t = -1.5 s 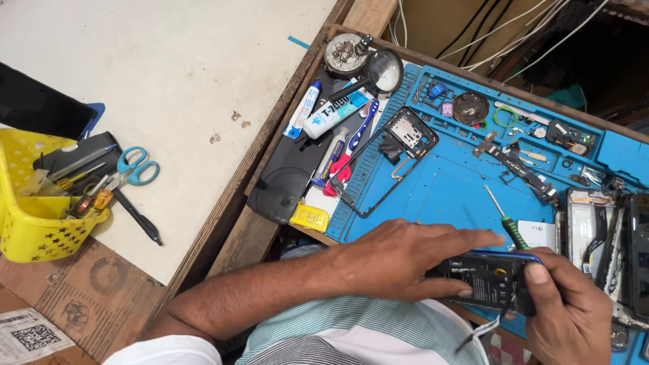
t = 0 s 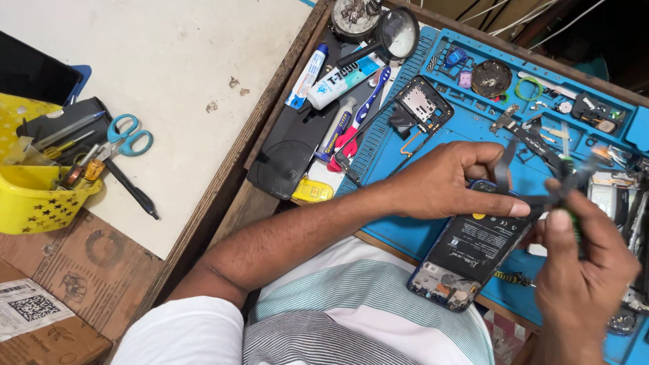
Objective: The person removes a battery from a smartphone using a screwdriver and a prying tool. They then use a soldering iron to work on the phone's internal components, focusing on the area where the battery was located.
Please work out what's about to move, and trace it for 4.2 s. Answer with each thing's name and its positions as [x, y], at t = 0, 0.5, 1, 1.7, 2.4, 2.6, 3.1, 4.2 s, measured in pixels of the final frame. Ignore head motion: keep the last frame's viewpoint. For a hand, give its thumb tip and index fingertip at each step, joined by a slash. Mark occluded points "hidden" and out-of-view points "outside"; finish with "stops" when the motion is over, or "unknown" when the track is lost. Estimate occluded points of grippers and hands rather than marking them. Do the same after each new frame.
opened blue smartphone: [469, 248] [467, 229] [465, 255] [466, 254] [463, 264] [464, 262] [466, 257] [462, 261]
black phone battery: [475, 241] [469, 226] [467, 255] [468, 253] [465, 263] [466, 261] [466, 257] [463, 262]
green and black screwdriver: [570, 208] [613, 265] [601, 257] [555, 315] [607, 252] [596, 241] [594, 222] [581, 237]
left hand: [523, 213]/[513, 194] [509, 191]/[507, 199] [535, 222]/[507, 230] [526, 212]/[490, 224] [532, 230]/[483, 230] [530, 227]/[486, 230] [532, 225]/[494, 232] [527, 229]/[485, 232]
right hand: [559, 214]/[562, 188] [629, 279]/[622, 260] [634, 262]/[605, 255] [564, 336]/[565, 305] [592, 243]/[573, 241] [590, 234]/[580, 238] [594, 204]/[576, 219] [600, 230]/[581, 229]

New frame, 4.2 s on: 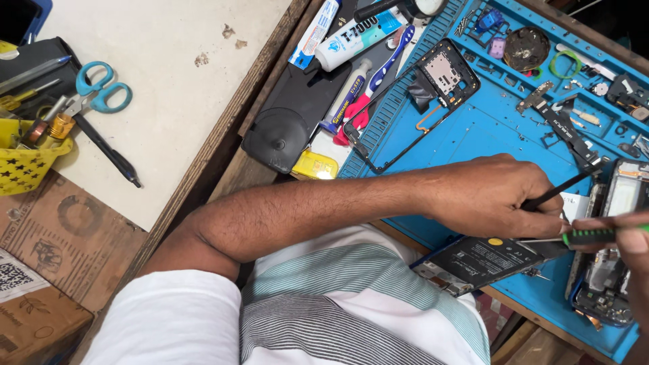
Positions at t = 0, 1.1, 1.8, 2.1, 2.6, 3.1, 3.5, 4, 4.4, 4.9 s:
opened blue smartphone: [482, 258] [498, 219] [499, 238] [494, 248] [489, 244] [505, 262] [487, 265] [497, 257] [496, 257] [498, 252]
black phone battery: [483, 259] [503, 222] [507, 240] [501, 252] [499, 250] [507, 268] [490, 271] [498, 261] [491, 261] [498, 258]
green and black screwdriver: [598, 235] [646, 253] [611, 250] [602, 246] [593, 231] [606, 257] [587, 243] [601, 255] [576, 252] [586, 243]
left hand: [559, 230]/[510, 229] [495, 216]/[533, 181] [493, 252]/[533, 217] [494, 263]/[536, 228] [491, 264]/[527, 230] [484, 275]/[523, 243] [494, 285]/[527, 245] [485, 275]/[524, 245] [481, 283]/[516, 243] [489, 276]/[517, 249]
right hand: [622, 230]/[600, 228] outside/[625, 263] [640, 284]/[621, 263] [636, 264]/[616, 252] [629, 244]/[609, 241] [644, 261]/[622, 254] [620, 243]/[604, 250] [635, 270]/[619, 264] [592, 253]/[581, 259] [610, 257]/[594, 257]

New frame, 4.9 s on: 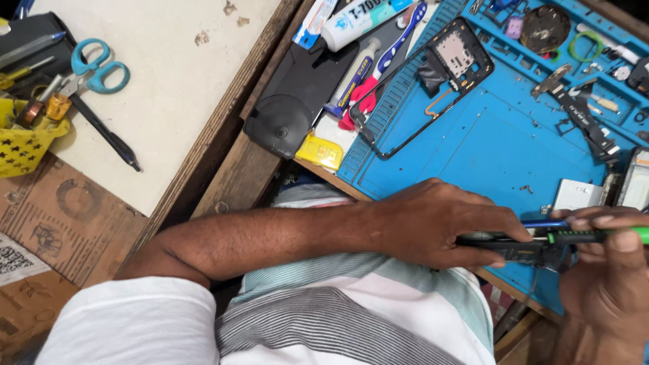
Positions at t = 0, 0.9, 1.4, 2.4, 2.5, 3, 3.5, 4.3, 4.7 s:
opened blue smartphone: [502, 243] [537, 170] [527, 163] [549, 167] [544, 169] [503, 132] [485, 157] [499, 137] [499, 137]
black phone battery: [502, 249] [565, 177] [546, 186] [579, 197] [579, 197] [622, 219] [614, 196] [572, 197] [578, 202]
green and black screwdriver: [593, 236] [560, 161] stops
left hand: [492, 268]/[522, 241] [477, 240]/[538, 177] [492, 227]/[532, 138] [487, 195]/[509, 118] [487, 197]/[512, 113] [465, 162]/[491, 85] [449, 197]/[468, 136] [538, 200]/[541, 175] [539, 214]/[537, 196]
right hand: [617, 251]/[600, 252] [484, 220]/[597, 180] [538, 223]/[590, 185] [585, 209]/[621, 158] [585, 213]/[605, 169] [648, 249]/[626, 236] [625, 228]/[607, 220] [617, 231]/[623, 175] [585, 220]/[594, 209]

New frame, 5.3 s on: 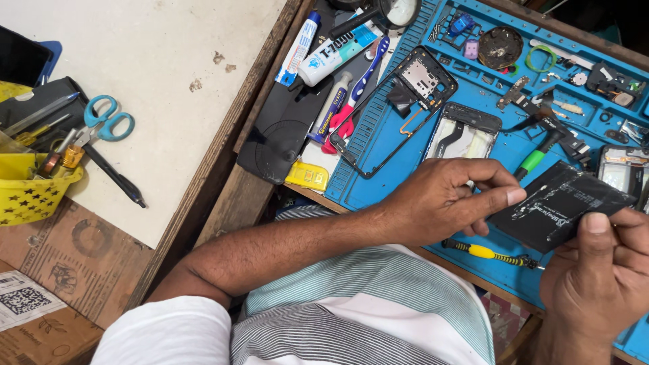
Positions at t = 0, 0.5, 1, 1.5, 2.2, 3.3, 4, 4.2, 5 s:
opened blue smartphone: [459, 147] [459, 147] [459, 147] [452, 167] [447, 198] [430, 217] [526, 145] [529, 148] [550, 141]
black phone battery: [561, 207] [545, 184] [538, 188] [590, 190] [583, 198] hidden [629, 181] [589, 183] [547, 229]
left hand: [518, 198]/[521, 199] [508, 186]/[523, 130] [515, 180]/[523, 177] [432, 139]/[453, 130] [471, 151]/[459, 127] [442, 212]/[480, 208] [504, 127]/[517, 98] [504, 120]/[523, 101] [515, 195]/[535, 165]
right hand: [592, 223]/[590, 222] [583, 220]/[618, 191] [542, 217]/[543, 214] [625, 248]/[598, 238] [616, 252]/[579, 234] outside [591, 219]/[589, 209] [565, 213]/[557, 206] [596, 212]/[553, 198]

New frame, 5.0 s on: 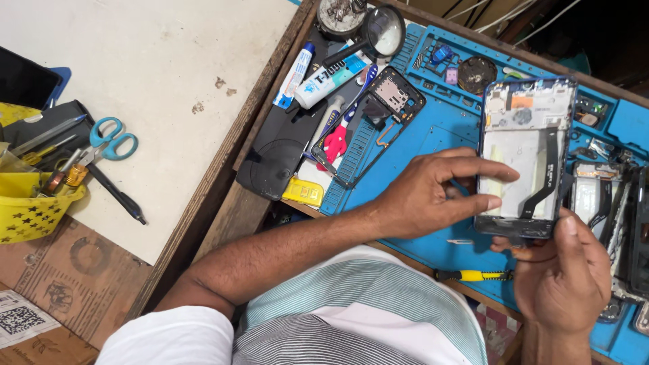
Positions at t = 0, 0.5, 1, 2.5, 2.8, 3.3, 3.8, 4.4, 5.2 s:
opened blue smartphone: [523, 158] [521, 149] [524, 144] [451, 185] [455, 182] [451, 172] [527, 193] [545, 194] [538, 200]
black phone battery: [527, 239] [544, 209] [506, 230] [551, 156] [487, 68] [422, 83] stops
left hand: [496, 207]/[512, 180] [486, 192]/[506, 160] [484, 186]/[503, 144] [425, 209]/[433, 157] [428, 204]/[439, 150] [417, 209]/[428, 140] [477, 293]/[510, 228] [471, 278]/[487, 256] [469, 272]/[477, 240]
right hand: [571, 222]/[532, 211] [548, 222]/[530, 214] [534, 220]/[521, 218] [580, 177]/[565, 183] [506, 84]/[500, 87] [483, 92]/[498, 53] [519, 235]/[499, 167] [590, 204]/[512, 175] [600, 210]/[523, 169]

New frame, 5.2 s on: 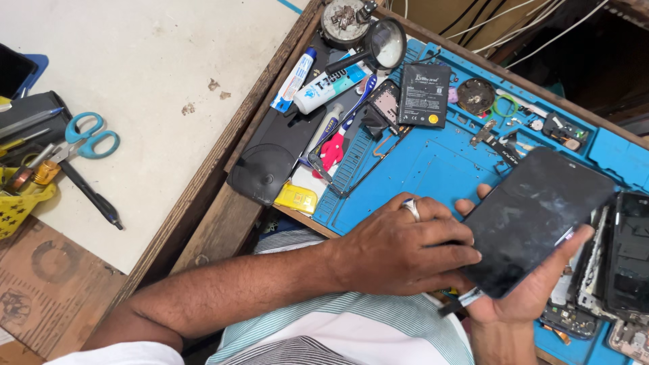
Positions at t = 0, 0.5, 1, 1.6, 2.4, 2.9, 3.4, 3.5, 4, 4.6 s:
opened blue smartphone: [532, 221] [457, 211] [429, 182] [440, 182] [442, 180] [445, 181] [419, 189] [417, 181] [427, 194] [423, 202]
green and black screwdriver: [479, 193] [479, 193] [479, 193] [479, 193] [479, 193] [479, 193] [479, 193] [479, 193] [479, 193] [537, 279]
yellow and black screwdriver: [451, 294] [451, 294] [451, 294] [521, 269] [466, 225] [439, 222] [487, 210] [475, 196] stops
left hand: [464, 292]/[474, 260] [423, 222]/[431, 176] [407, 206]/[419, 156] [404, 252]/[420, 226] [409, 242]/[425, 224] [409, 244]/[423, 226] [412, 252]/[441, 243] [429, 245]/[447, 239] [428, 273]/[471, 211] [432, 269]/[463, 207]
right hand: [591, 234]/[516, 189] [488, 220]/[489, 191] [501, 250]/[502, 234] [521, 279]/[521, 264] [501, 258]/[503, 252] [488, 245]/[493, 245] [520, 240]/[520, 251] [527, 255]/[530, 264] [489, 232]/[496, 225] [542, 292]/[539, 298]

